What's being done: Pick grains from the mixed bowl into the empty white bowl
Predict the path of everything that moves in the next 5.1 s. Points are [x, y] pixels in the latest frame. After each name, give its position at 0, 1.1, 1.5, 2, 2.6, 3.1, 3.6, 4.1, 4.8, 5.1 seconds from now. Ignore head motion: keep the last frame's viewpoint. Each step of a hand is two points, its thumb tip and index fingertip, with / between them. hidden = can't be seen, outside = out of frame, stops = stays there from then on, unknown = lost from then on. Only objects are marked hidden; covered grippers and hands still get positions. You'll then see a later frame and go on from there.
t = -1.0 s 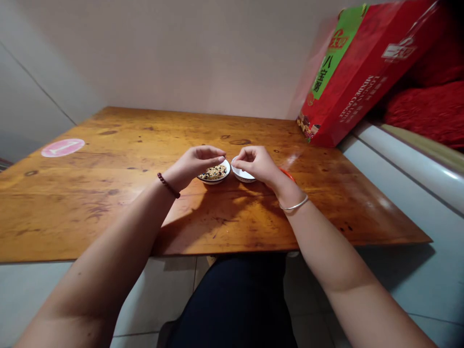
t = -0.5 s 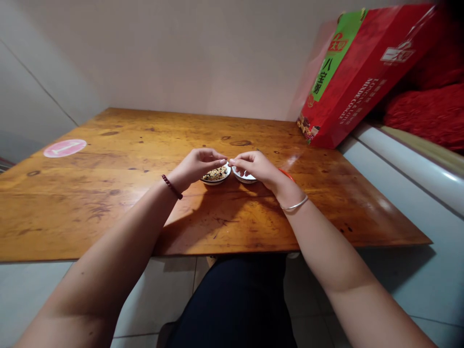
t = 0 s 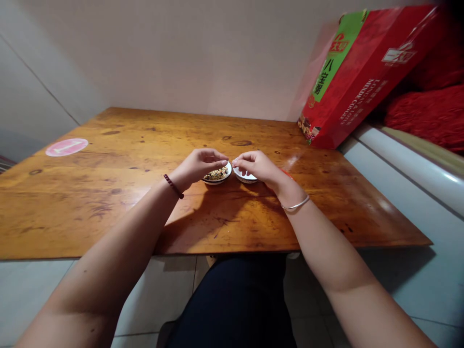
small black bean: [230, 161] [230, 163] [255, 160] [258, 169] [256, 166] [255, 168] [255, 169] [247, 175] stops
left hand: [233, 165]/[227, 162] [232, 169]/[228, 158] [229, 167]/[224, 157] [228, 167]/[224, 158] [227, 167]/[224, 160] [223, 167]/[224, 160] [218, 166]/[220, 162] [214, 162]/[219, 161] [222, 174]/[217, 172] [219, 172]/[215, 174]
right hand: [230, 163]/[234, 169] [228, 166]/[232, 169] [257, 162]/[258, 166] [265, 173]/[263, 174] [264, 167]/[260, 168] [264, 168]/[258, 167] [264, 166]/[260, 166] [267, 164]/[262, 163] [252, 143]/[252, 144] [250, 144]/[249, 146]

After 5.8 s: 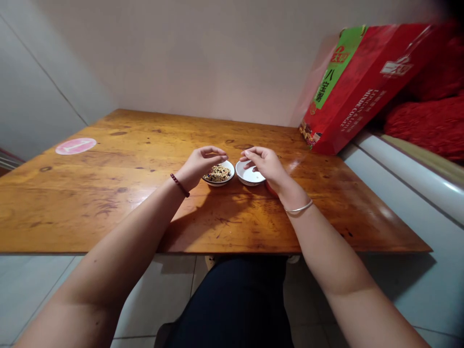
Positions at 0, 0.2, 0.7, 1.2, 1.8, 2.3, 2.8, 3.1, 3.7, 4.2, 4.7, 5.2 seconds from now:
small red bean: [227, 157] [230, 156] [233, 158] [235, 160] [235, 161] [236, 163] [234, 165] [235, 166] [235, 166] [260, 165] [258, 172] hidden
left hand: [230, 158]/[225, 157] [233, 158]/[230, 156] [237, 162]/[232, 158] [237, 161]/[231, 160] [238, 164]/[230, 160] [240, 167]/[233, 163] [238, 165]/[226, 164] [240, 167]/[230, 166] [239, 170]/[232, 165] [225, 156]/[217, 146] [224, 160]/[218, 149] [218, 157]/[216, 154]
right hand: [243, 150]/[241, 155] [239, 152]/[242, 159] [239, 157]/[248, 165] [242, 156]/[250, 164] [240, 158]/[249, 166] [235, 164]/[241, 169] [234, 158]/[234, 169] [233, 164]/[234, 173] [232, 167]/[235, 172] [258, 164]/[260, 168] [260, 173]/[260, 175] [262, 171]/[261, 172]

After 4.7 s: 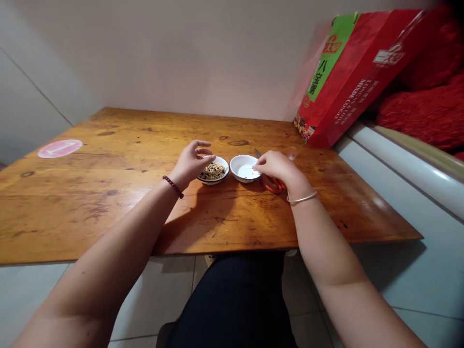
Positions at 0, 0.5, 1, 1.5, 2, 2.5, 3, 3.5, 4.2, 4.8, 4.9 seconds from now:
small reddish grain: hidden hidden hidden hidden hidden [218, 148] [222, 150] [223, 150] [224, 151] [226, 157] [225, 157]
left hand: [217, 158]/[210, 147] [211, 155]/[209, 152] [215, 173]/[215, 171] [217, 173]/[215, 172] [213, 169]/[214, 169] [223, 152]/[218, 148] [226, 153]/[219, 150] [227, 153]/[219, 150] [228, 154]/[221, 151] [228, 159]/[225, 160] [227, 158]/[223, 158]
right hand: [255, 169]/[255, 171] [257, 168]/[255, 168] [251, 145]/[250, 148] [244, 151]/[241, 154] [239, 154]/[236, 157] [236, 149]/[236, 153] [236, 152]/[239, 158] [237, 152]/[238, 159] [235, 153]/[238, 160] [229, 157]/[229, 165] [231, 157]/[231, 165]

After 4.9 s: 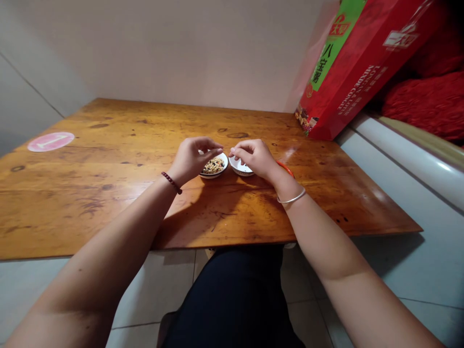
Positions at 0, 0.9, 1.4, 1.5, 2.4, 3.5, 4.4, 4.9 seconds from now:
small reddish grain: [223, 150] [227, 156] [255, 150] [254, 154] hidden hidden hidden hidden
left hand: [225, 151]/[221, 151] [225, 154]/[223, 140] [218, 146]/[218, 145] [218, 146]/[218, 145] [209, 164]/[210, 165] [217, 146]/[215, 146] [223, 143]/[216, 141] [223, 137]/[218, 142]
right hand: [230, 149]/[229, 158] [229, 151]/[228, 158] [258, 149]/[258, 156] [259, 150]/[260, 158] [238, 148]/[238, 155] [233, 150]/[233, 157] [240, 148]/[241, 158] [240, 148]/[242, 157]

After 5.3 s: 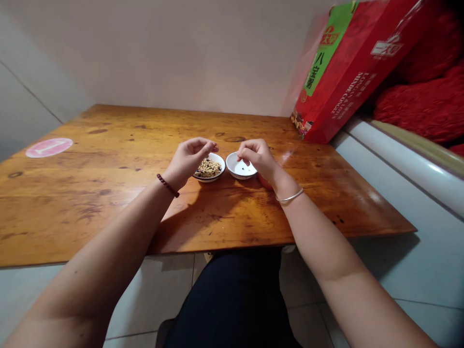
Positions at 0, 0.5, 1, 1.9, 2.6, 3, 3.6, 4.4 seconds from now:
small pale grain: [215, 144] [216, 145] [219, 148] [252, 141] [250, 162] [250, 161] hidden hidden
left hand: [218, 140]/[215, 149] [220, 142]/[216, 150] [223, 151]/[217, 151] [225, 152]/[221, 147] [224, 152]/[221, 148] [221, 143]/[221, 147] [207, 154]/[207, 154] [211, 169]/[213, 168]
right hand: [236, 152]/[239, 162] [236, 153]/[239, 161] [232, 153]/[234, 162] [258, 138]/[261, 145] [254, 156]/[255, 163] [252, 158]/[253, 165] [252, 148]/[250, 154] [242, 148]/[242, 155]

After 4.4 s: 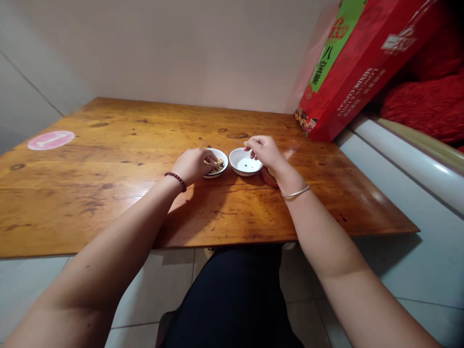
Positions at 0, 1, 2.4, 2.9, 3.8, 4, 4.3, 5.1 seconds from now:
left hand: [214, 165]/[215, 163] [211, 163]/[218, 164] [216, 155]/[215, 155] [221, 151]/[214, 148] stops
right hand: [245, 144]/[246, 151] [246, 142]/[246, 150] [237, 145]/[239, 154] [240, 151]/[242, 160] stops

